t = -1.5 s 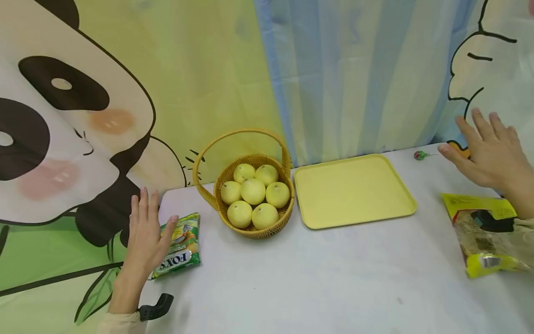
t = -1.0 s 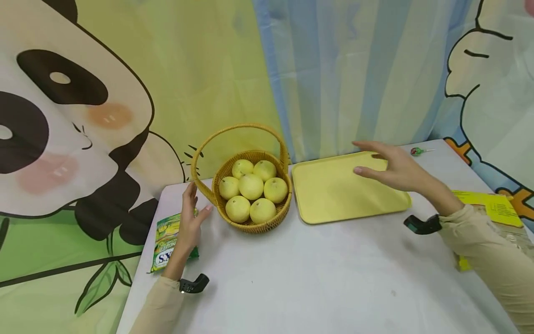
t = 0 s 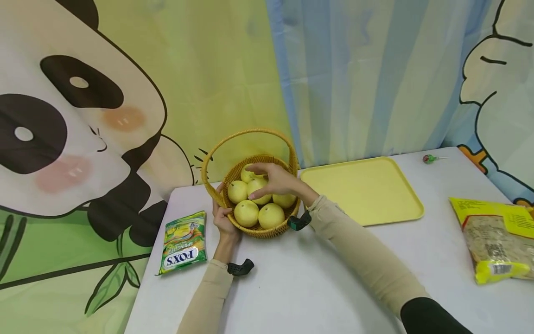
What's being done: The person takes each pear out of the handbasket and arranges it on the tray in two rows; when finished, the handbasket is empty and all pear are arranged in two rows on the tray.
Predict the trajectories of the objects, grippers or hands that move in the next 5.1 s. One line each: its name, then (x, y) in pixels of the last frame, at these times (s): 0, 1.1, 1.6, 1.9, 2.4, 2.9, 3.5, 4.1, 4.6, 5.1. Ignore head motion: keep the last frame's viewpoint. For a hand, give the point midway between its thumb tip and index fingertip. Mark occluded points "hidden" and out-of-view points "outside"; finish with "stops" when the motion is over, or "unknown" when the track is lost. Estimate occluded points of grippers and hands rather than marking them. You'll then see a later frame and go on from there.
yellow pear: (259, 191) (271, 184) (303, 178) (314, 173) stops
right hand: (246, 183) (261, 183) (294, 176) (305, 169) (305, 169) (301, 169) (301, 169) (295, 165) (266, 188) (265, 198)

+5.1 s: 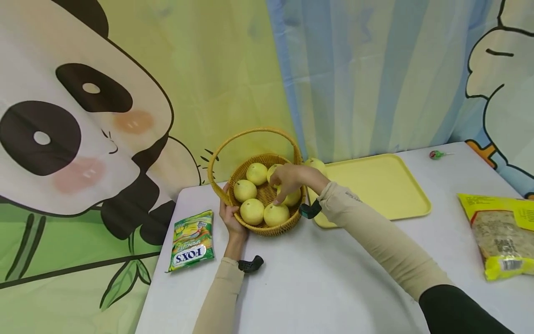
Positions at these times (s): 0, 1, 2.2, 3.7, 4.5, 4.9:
yellow pear: (290, 195) (287, 193) (341, 164) stops
right hand: (270, 196) (280, 197) (329, 160) (331, 160) (329, 153) (305, 153)

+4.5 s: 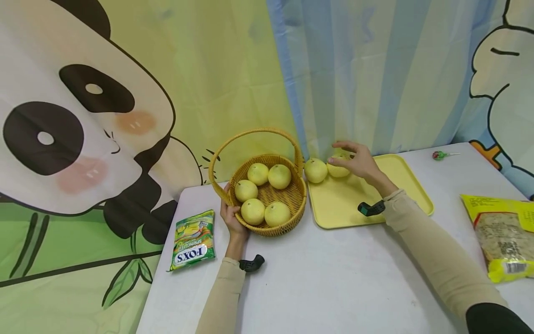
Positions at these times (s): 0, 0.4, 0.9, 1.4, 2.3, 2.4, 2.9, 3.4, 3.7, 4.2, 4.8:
yellow pear: (277, 214) (277, 214) (277, 214) (277, 215) (277, 205) (280, 198) (314, 180) (355, 163) (369, 161) (369, 165) (366, 161)
right hand: (330, 153) (306, 154) (265, 186) (261, 207) (267, 207) (268, 200) (306, 177) (348, 156) (363, 154) (364, 156) (361, 151)

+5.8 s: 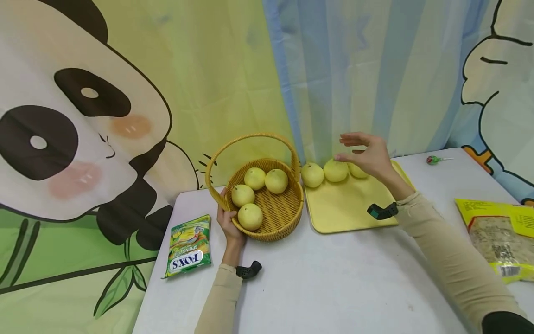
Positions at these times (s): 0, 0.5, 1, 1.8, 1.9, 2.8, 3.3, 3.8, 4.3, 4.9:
yellow pear: (243, 196) (243, 196) (243, 196) (241, 196) (241, 196) (243, 199) (254, 193) (277, 190) (318, 177) (376, 157)
right hand: (337, 146) (278, 182) (247, 195) (236, 194) (235, 194) (231, 196) (241, 187) (266, 184) (313, 172) (372, 148)

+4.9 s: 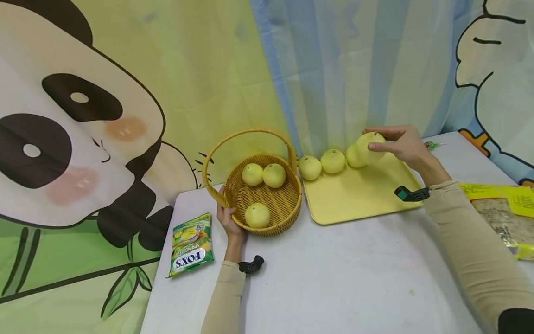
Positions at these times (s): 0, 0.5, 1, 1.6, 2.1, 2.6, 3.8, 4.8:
yellow pear: (371, 148) (384, 148) stops
yellow pear: (257, 216) (257, 216) (257, 216) (257, 216) (257, 216) (257, 216) (255, 214) (281, 188)
right hand: (367, 138) (381, 138) (378, 141) (374, 133) (322, 158) (273, 193) (248, 221) (277, 189)

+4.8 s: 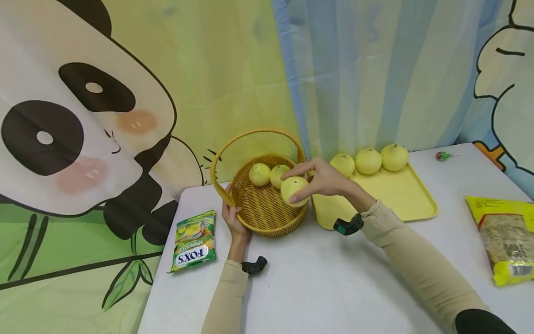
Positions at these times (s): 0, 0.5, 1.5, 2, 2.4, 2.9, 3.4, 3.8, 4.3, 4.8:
yellow pear: (295, 191) (323, 183) (325, 192) stops
right hand: (286, 191) (315, 180) (317, 188) (318, 186) (312, 179) (274, 178) (270, 171) (271, 171) (268, 177) (266, 178)

